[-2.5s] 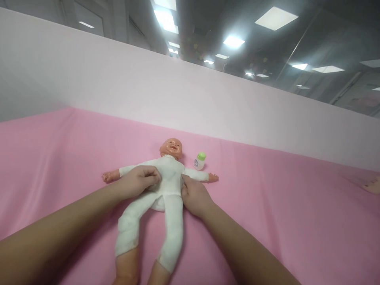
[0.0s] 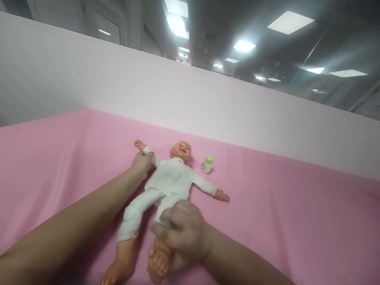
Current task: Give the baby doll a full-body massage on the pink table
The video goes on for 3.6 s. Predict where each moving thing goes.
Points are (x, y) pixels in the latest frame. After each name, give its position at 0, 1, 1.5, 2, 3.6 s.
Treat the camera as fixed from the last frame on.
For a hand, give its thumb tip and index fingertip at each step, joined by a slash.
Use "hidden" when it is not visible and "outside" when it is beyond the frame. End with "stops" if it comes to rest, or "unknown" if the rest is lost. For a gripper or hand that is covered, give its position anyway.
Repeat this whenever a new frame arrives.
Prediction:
left hand: (155, 153)/(153, 153) (175, 177)/(182, 164) (149, 152)/(147, 153) (144, 151)/(143, 152) (156, 151)/(154, 146)
right hand: (150, 257)/(152, 229) (177, 194)/(174, 178) (149, 260)/(150, 237) (149, 262)/(145, 238) (146, 272)/(152, 250)

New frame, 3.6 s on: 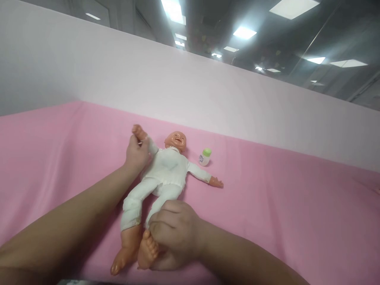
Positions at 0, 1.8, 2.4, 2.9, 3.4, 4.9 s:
right hand: (144, 263)/(150, 241) (160, 226)/(161, 210) (170, 199)/(169, 189) (139, 262)/(150, 239) (170, 219)/(170, 205) (171, 216)/(169, 202)

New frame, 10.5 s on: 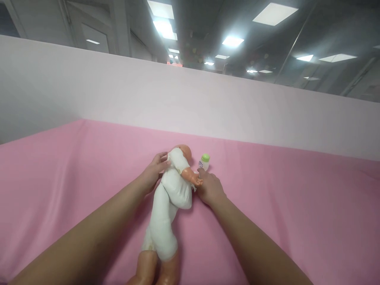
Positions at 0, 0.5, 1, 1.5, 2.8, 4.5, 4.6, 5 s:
baby doll in white outfit: (173, 187) (176, 180) (179, 177) (180, 175) (180, 175) (181, 180) stops
left hand: (174, 162)/(174, 155) (172, 172)/(170, 156) (172, 171)/(172, 174) (183, 193)/(175, 163) (181, 184)/(175, 164) (179, 181)/(179, 183) unknown
right hand: (196, 183)/(197, 179) (189, 184)/(187, 173) (175, 197)/(185, 171) (182, 196)/(184, 171) (190, 186)/(188, 169) (188, 186)/(182, 183) (188, 187)/(181, 184) (189, 182)/(185, 179)

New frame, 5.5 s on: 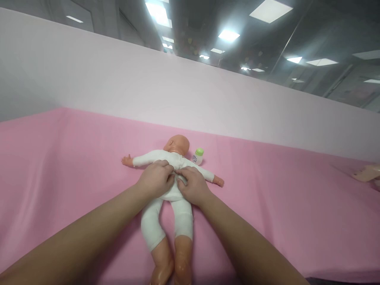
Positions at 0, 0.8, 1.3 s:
left hand: (171, 175)/(173, 175) (173, 176)/(177, 165) (173, 177)/(178, 162)
right hand: (179, 180)/(175, 173) (180, 181)/(176, 165) (179, 181)/(178, 161)

